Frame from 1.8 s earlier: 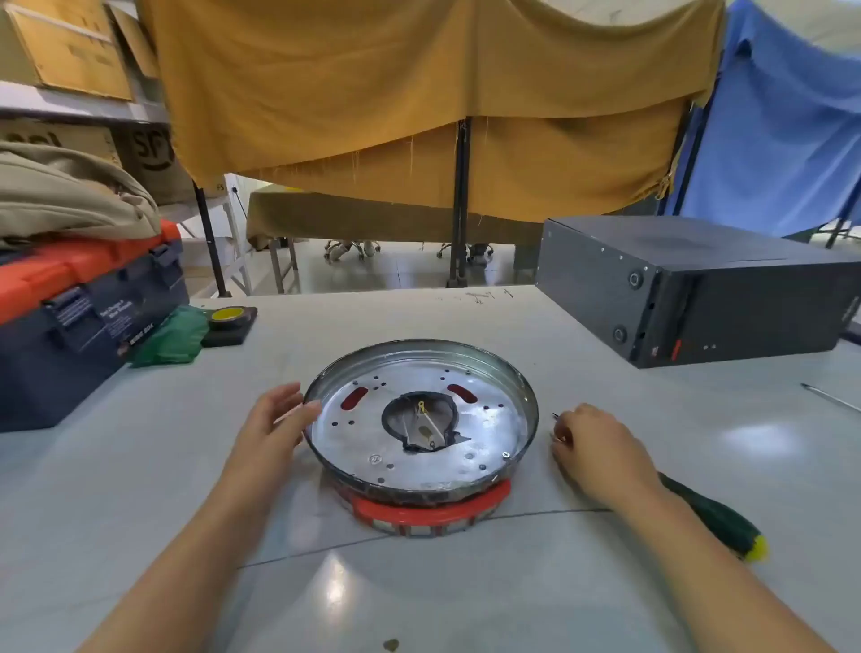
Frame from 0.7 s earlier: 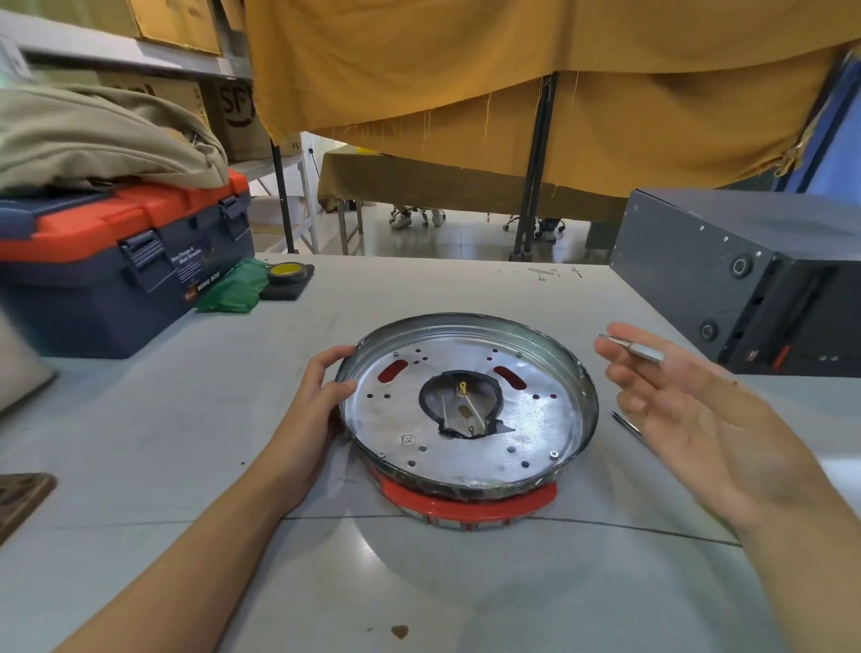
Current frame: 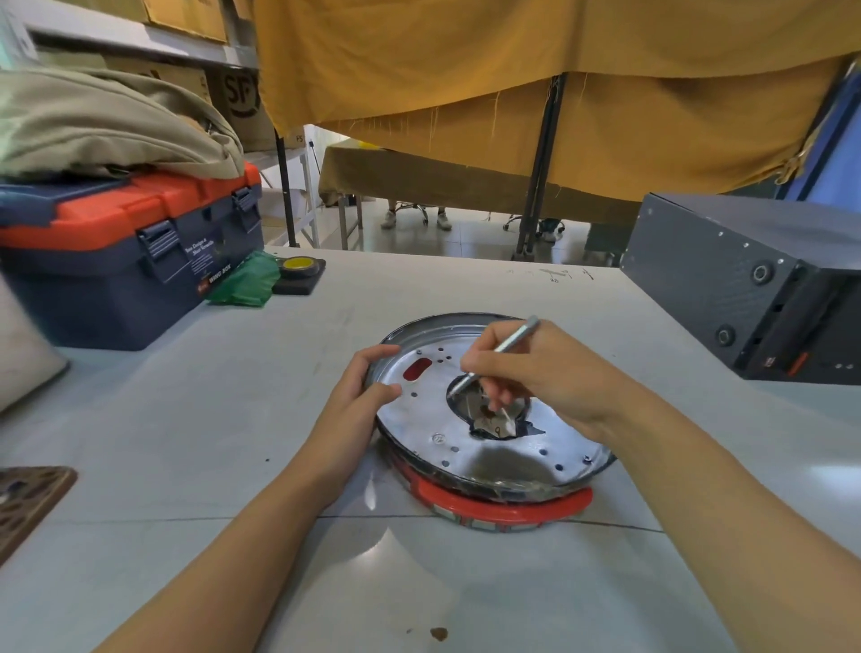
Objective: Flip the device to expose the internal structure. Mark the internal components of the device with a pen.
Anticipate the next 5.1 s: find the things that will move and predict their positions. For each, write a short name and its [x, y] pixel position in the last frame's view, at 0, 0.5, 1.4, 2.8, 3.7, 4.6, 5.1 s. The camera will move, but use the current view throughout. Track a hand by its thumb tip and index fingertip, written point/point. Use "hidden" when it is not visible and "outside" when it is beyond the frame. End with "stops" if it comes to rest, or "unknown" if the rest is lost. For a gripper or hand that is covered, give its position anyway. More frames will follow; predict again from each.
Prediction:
round red and black appliance base: [491, 420] [499, 424] [497, 409] [481, 423] [492, 464] [509, 494] [517, 497]
silver pen: [494, 357] [482, 372] [447, 381] [615, 345] [603, 335] [566, 312] [487, 325]
left hand: [398, 392]/[408, 352] [386, 399]/[406, 371] [358, 337]/[375, 315] [382, 370]/[387, 351] [383, 379]/[405, 360] [390, 388]/[416, 373] [400, 384]/[426, 372]
right hand: [458, 359]/[470, 373] [455, 369]/[453, 390] [415, 413]/[459, 421] [571, 343]/[549, 357] [561, 363]/[549, 359] [566, 318]/[547, 314] [466, 326]/[457, 345]

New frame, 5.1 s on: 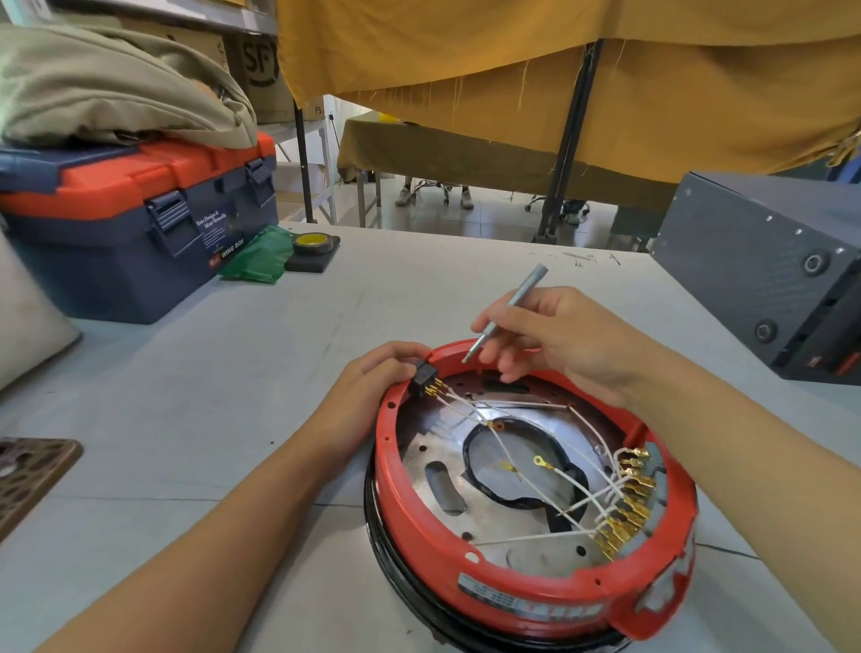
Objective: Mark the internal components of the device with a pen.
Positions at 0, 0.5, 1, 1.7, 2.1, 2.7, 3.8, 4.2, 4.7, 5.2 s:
silver pen: [506, 312] [480, 330] [478, 329] [476, 333] [477, 334] [479, 333] [478, 340] [490, 323] [482, 346] [477, 358]
right hand: [482, 312]/[472, 332] [454, 342]/[460, 341] [447, 342]/[460, 343] [446, 346]/[459, 349] [448, 348]/[461, 349] [450, 347]/[463, 350] [449, 353]/[462, 356] [460, 316]/[473, 338] [459, 388]/[456, 390] [457, 396]/[459, 398]

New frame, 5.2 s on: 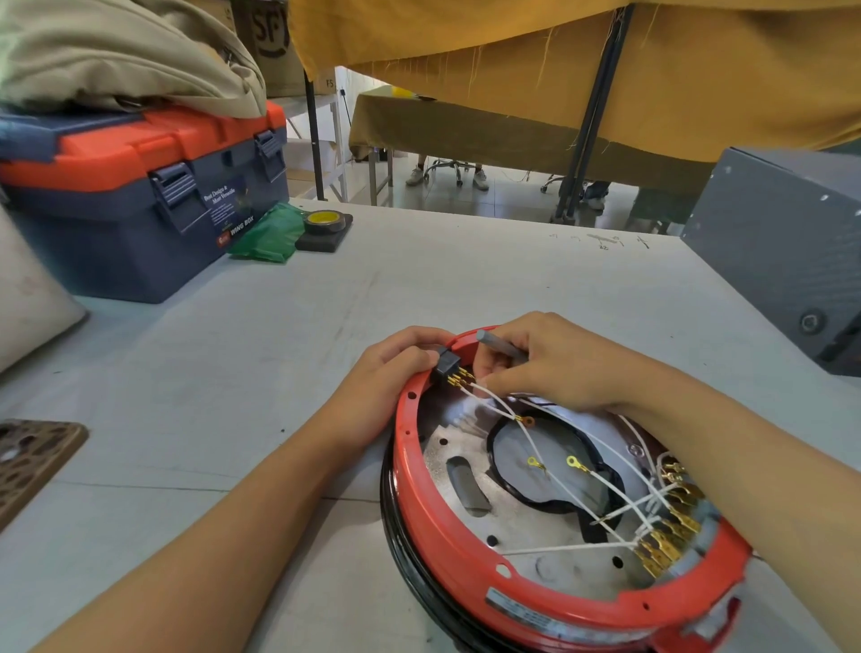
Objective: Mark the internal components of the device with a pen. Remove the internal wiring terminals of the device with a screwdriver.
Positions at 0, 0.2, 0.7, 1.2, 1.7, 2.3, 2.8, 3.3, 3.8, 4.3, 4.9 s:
round red and black appliance base: [562, 491] [562, 492] [564, 491] [560, 491] [557, 493] [547, 493] [539, 476] [521, 465] [521, 464] [522, 467] [560, 494]
silver pen: [502, 346] [500, 347] [508, 354] [533, 317] [579, 254] [511, 369] [634, 319] [708, 429] [712, 466] stops
green and yellow screwdriver: hidden hidden hidden hidden hidden [767, 458] [767, 458] [767, 458] [756, 448] outside [797, 369]
left hand: [433, 361]/[461, 347] [435, 358]/[462, 346] [433, 359]/[461, 350] [436, 359]/[464, 347] [448, 334]/[469, 326] [448, 367]/[471, 346] [430, 364]/[458, 334] [428, 356]/[450, 326] [428, 354]/[451, 328] [432, 355]/[453, 328] [517, 322]/[540, 274]
right hand: [480, 387]/[483, 389] [483, 387]/[488, 387] [494, 396]/[507, 398] [489, 346]/[502, 352] [510, 285]/[529, 288] [503, 377]/[511, 383] [637, 307]/[632, 316] [727, 437]/[741, 443] [757, 442]/[744, 436] [780, 407]/[776, 415] [679, 307]/[647, 282]

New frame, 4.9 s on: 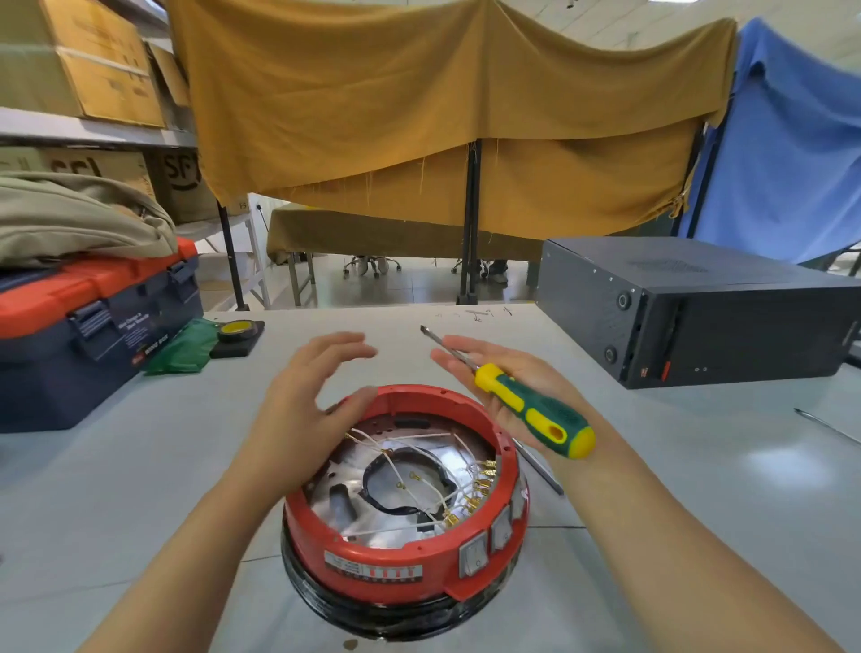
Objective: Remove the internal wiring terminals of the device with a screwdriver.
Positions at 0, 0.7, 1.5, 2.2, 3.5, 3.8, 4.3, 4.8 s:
round red and black appliance base: [405, 505] [405, 505] [416, 507] [415, 518] [423, 513] stops
green and yellow screwdriver: [504, 386] [428, 342] [448, 348] [443, 352] [453, 356] [455, 350] [459, 348] [464, 354]
left hand: [365, 387]/[373, 353] [449, 341]/[464, 316] [340, 421]/[363, 417] [350, 425]/[373, 411] [358, 419]/[388, 405] stops
right hand: [469, 361]/[445, 348] [406, 377]/[392, 362] [439, 331]/[451, 362] [441, 322]/[445, 352] [451, 349]/[448, 362] [449, 344]/[450, 356] [455, 334]/[457, 355] [463, 340]/[464, 360]

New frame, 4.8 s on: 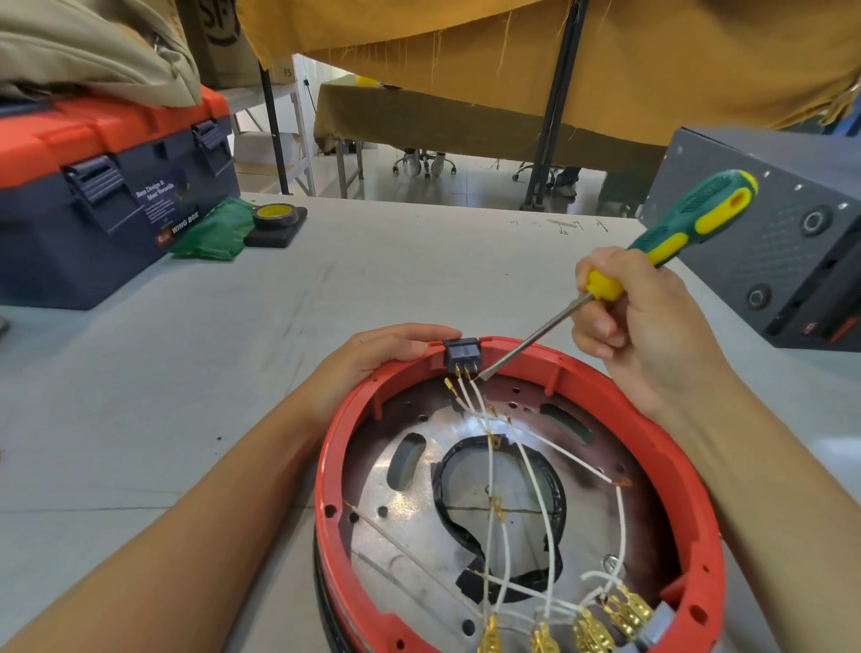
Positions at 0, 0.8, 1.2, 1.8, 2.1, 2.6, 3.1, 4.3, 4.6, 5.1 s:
green and yellow screwdriver: [616, 276] [623, 270] [620, 259] [610, 256] [586, 265] [624, 266] [628, 270] [588, 220] [585, 223] [582, 233]
right hand: [588, 254]/[591, 285] [577, 252]/[575, 285] [570, 246]/[571, 288] [577, 235]/[574, 276] [546, 255]/[552, 295] [584, 247]/[577, 287] [584, 261]/[579, 294] [532, 232]/[551, 260] [538, 230]/[559, 254] [544, 223]/[556, 253]

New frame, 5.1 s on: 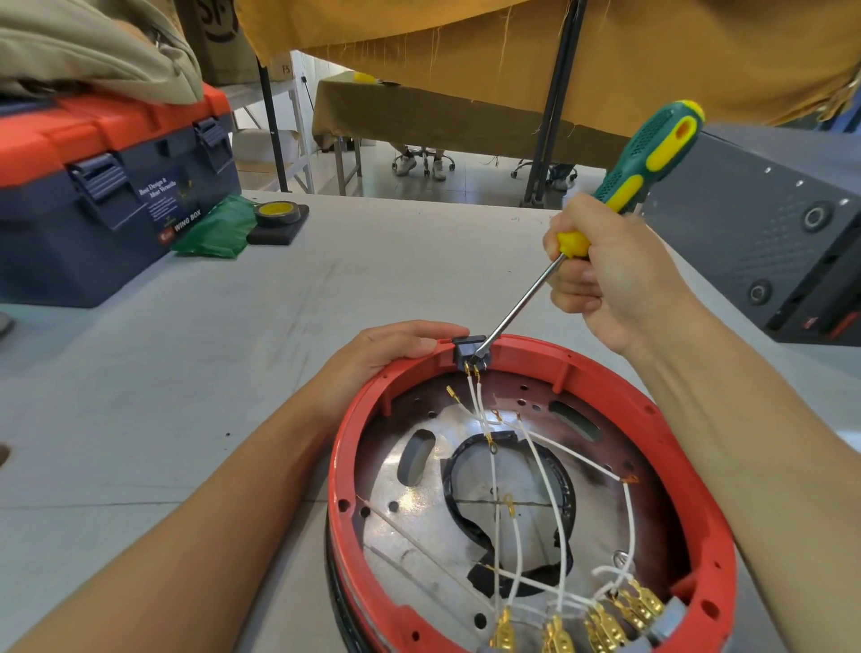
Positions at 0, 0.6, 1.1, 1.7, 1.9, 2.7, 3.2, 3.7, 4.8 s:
round red and black appliance base: [529, 508] [528, 509] [525, 505] [519, 515] [527, 534] stops
green and yellow screwdriver: [588, 229] [583, 237] [608, 250] [702, 278] [701, 304] [709, 329] [726, 327] [677, 352] [693, 349]
short white wire with brass terminals: [483, 407] [483, 407] [483, 407] [483, 407] [483, 407] [526, 396] [510, 334] [344, 340] [385, 353]
left hand: [431, 348]/[467, 333] [432, 348]/[466, 333] [432, 346]/[466, 331] [435, 333]/[448, 328] [470, 355]/[483, 356] [526, 395]/[518, 395] [511, 339]/[515, 354] [356, 334]/[355, 312] [414, 354]/[431, 326]
right hand: [550, 219]/[563, 248] [546, 226]/[561, 252] [579, 229]/[592, 257] [640, 250]/[643, 260] [631, 290]/[627, 281] [640, 305]/[634, 304] [668, 305]/[651, 299] [602, 333]/[602, 325] [646, 334]/[611, 327]

